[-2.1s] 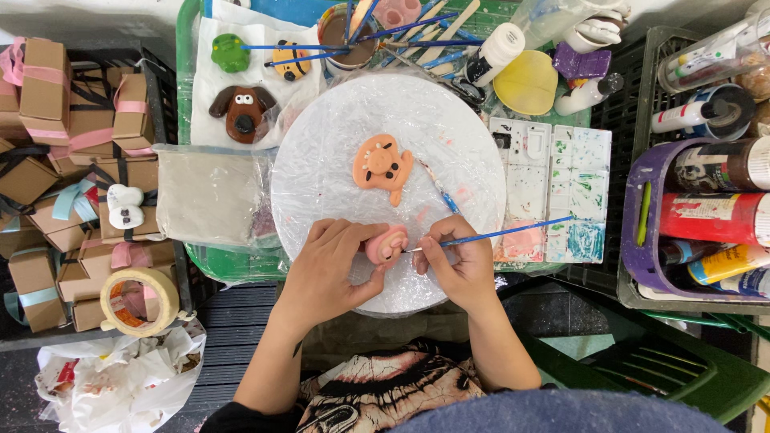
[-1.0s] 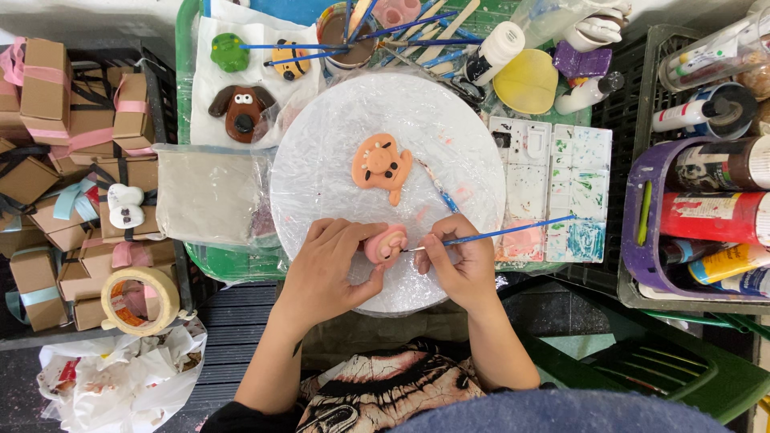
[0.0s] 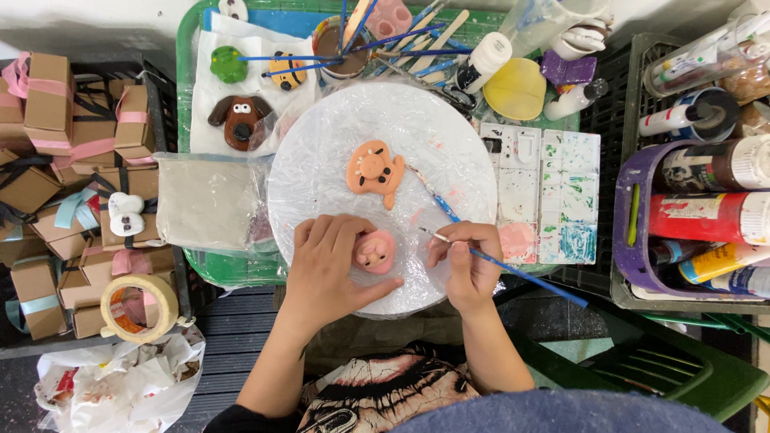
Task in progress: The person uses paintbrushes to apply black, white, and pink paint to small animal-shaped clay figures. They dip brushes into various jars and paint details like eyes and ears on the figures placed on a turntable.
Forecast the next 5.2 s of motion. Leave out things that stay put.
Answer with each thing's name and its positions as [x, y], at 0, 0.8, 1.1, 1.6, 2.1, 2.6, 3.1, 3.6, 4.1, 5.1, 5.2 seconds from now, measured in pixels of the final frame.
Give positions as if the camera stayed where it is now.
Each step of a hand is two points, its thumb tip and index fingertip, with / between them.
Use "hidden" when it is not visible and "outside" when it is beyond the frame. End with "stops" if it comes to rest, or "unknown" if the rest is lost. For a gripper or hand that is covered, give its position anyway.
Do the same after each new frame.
pink clay pig figure: [374, 251] [379, 230] stops
thin blue paintbrush: [503, 266] [504, 257] [484, 257] [474, 271] stops
left hand: [397, 281]/[371, 227] [382, 251]/[368, 204] [378, 258]/[369, 209] [382, 261]/[371, 220] stops
right hand: [458, 243]/[455, 236] [470, 238]/[465, 231] [442, 240]/[449, 237] [423, 248]/[432, 245] stops

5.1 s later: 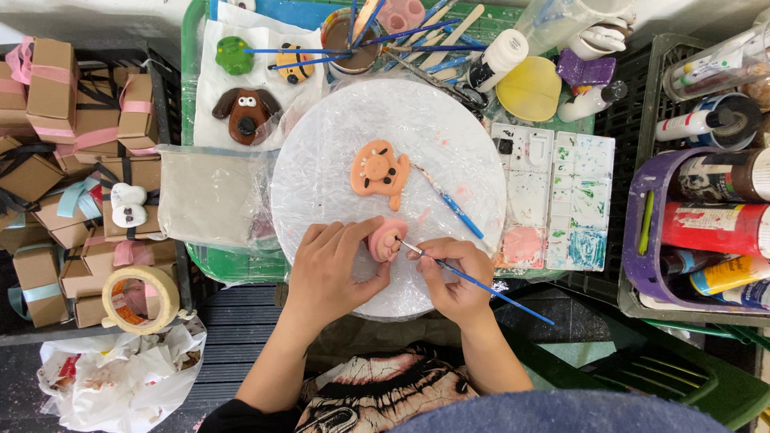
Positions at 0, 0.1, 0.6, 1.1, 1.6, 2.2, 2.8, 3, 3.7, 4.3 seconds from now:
pink clay pig figure: [386, 239] [386, 239] [387, 241] [379, 256] [387, 252] [394, 254] [393, 252] [394, 252] stops
thin blue paintbrush: [475, 281] [480, 282] [491, 273] [507, 260] [510, 234] [492, 223] [491, 223] [491, 222] [498, 241] [499, 239]
left hand: [387, 262]/[379, 222] [386, 264]/[378, 221] [388, 268]/[376, 225] [382, 277]/[368, 241] [391, 276]/[380, 242] [392, 274]/[394, 245] [392, 272]/[394, 244] [392, 272]/[394, 243] [390, 270]/[395, 235] [388, 270]/[400, 233]
right hand: [425, 254]/[434, 252] [429, 255]/[437, 251] [443, 247]/[458, 243] [462, 240]/[466, 237] [453, 238]/[449, 239] [442, 237]/[437, 239] [439, 236]/[434, 239] [440, 236]/[434, 238] [451, 245]/[442, 245] [450, 243]/[443, 244]

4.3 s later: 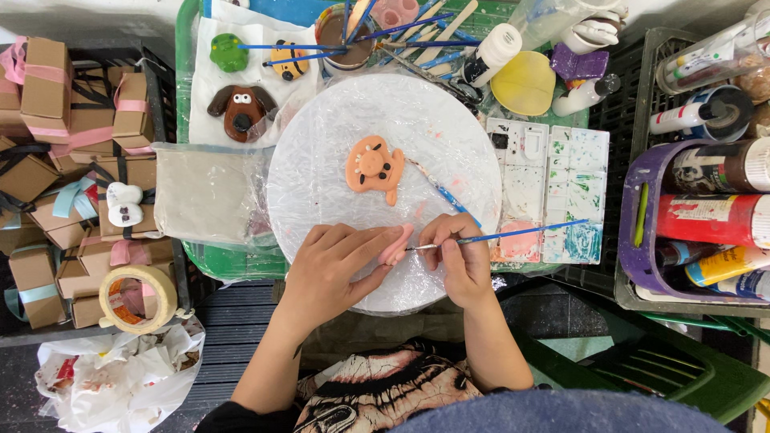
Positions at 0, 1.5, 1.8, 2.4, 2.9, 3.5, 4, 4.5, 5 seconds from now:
pink clay pig figure: [396, 245] [396, 245] [396, 245] [395, 245] [391, 244] [376, 233] [378, 236] [380, 247] [380, 245]
left hand: [385, 267]/[397, 229] [385, 267]/[396, 230] [386, 267]/[396, 231] [386, 267]/[396, 230] [386, 265]/[389, 228] [383, 257]/[366, 208] [390, 262]/[372, 210] [395, 276]/[379, 222] [396, 266]/[376, 221]
right hand: [447, 239]/[441, 241] [446, 239]/[440, 240] [446, 239]/[438, 240] [446, 237]/[438, 240] [462, 237]/[454, 236] [467, 232]/[457, 231] stops

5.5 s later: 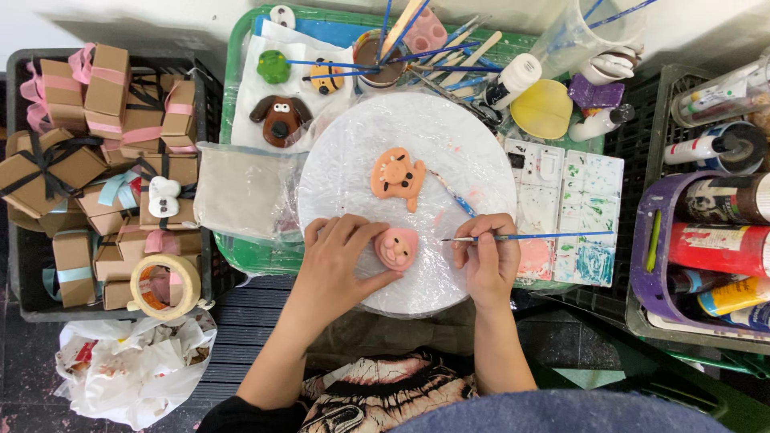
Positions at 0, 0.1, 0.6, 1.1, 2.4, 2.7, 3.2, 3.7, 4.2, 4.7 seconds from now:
left hand: [398, 278]/[385, 227] [401, 274]/[377, 232] [397, 276]/[386, 233] [397, 273]/[380, 243] [398, 274]/[393, 230] [396, 273]/[387, 228] [402, 277]/[402, 230] [386, 274]/[371, 223] [402, 277]/[401, 250] [383, 277]/[388, 255]
right hand: [484, 233]/[478, 232] [486, 231]/[479, 231] [485, 230]/[478, 230] [484, 229]/[477, 230] [485, 231]/[479, 230] [485, 230]/[478, 230] [487, 230]/[480, 229] [493, 224]/[490, 220] stops

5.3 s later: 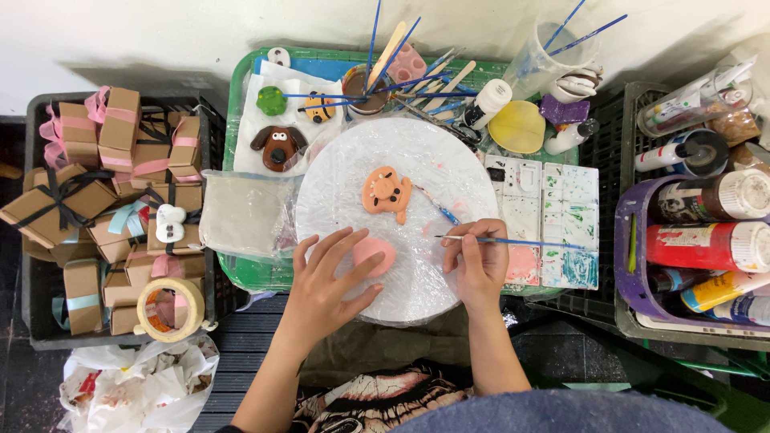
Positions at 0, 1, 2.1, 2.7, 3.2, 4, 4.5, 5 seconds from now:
pink clay pig figure: [373, 255] [372, 259] [372, 259] [372, 259] [372, 259] [377, 266] [369, 270] [370, 263]
thin blue paintbrush: [510, 242] [362, 92] [343, 51] stops
dark blue paintbrush: [410, 82] hidden [425, 48] [422, 52] [430, 63] [661, 321] [604, 315] [537, 191]
left hand: [379, 286]/[379, 257] [290, 288]/[270, 264] [278, 284]/[260, 261] [276, 281]/[258, 260] [270, 282]/[252, 261] [395, 287]/[371, 225] [387, 294]/[370, 239] [368, 289]/[352, 242]
right hand: [469, 235]/[472, 232] [375, 81]/[383, 76] [456, 20]/[454, 24] [448, 26]/[450, 29] [428, 54]/[426, 64] [646, 298]/[642, 301] [598, 303]/[594, 304] [533, 196]/[541, 192]

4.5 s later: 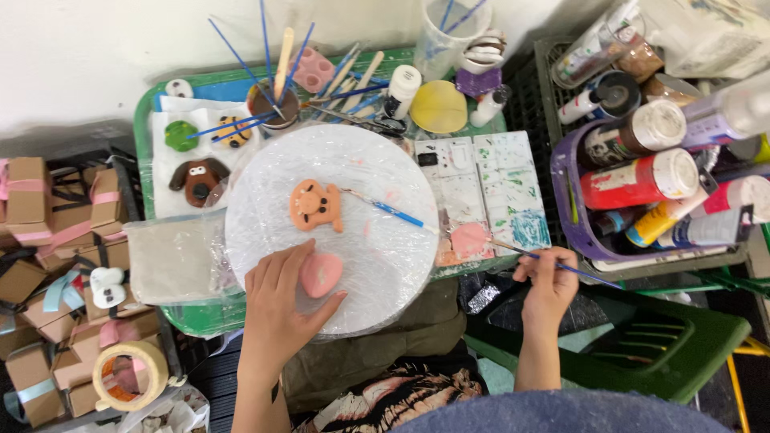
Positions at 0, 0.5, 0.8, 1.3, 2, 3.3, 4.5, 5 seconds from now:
dark blue paintbrush: [553, 263] [462, 161] [371, 85] [364, 81] [539, 269] [548, 277] [528, 253] [503, 271]
left hand: [341, 293]/[309, 243] [322, 293]/[294, 251] [324, 293]/[296, 254] [321, 292]/[295, 253] [319, 292]/[293, 249] [318, 290]/[294, 253] [317, 294]/[295, 255] [321, 297]/[296, 260]
right hand: [549, 253]/[546, 255] [461, 166]/[467, 161] [342, 91]/[347, 89] [338, 90]/[343, 87] [527, 254]/[520, 254] [530, 264]/[521, 263] [527, 245]/[514, 248] [496, 263]/[496, 261]

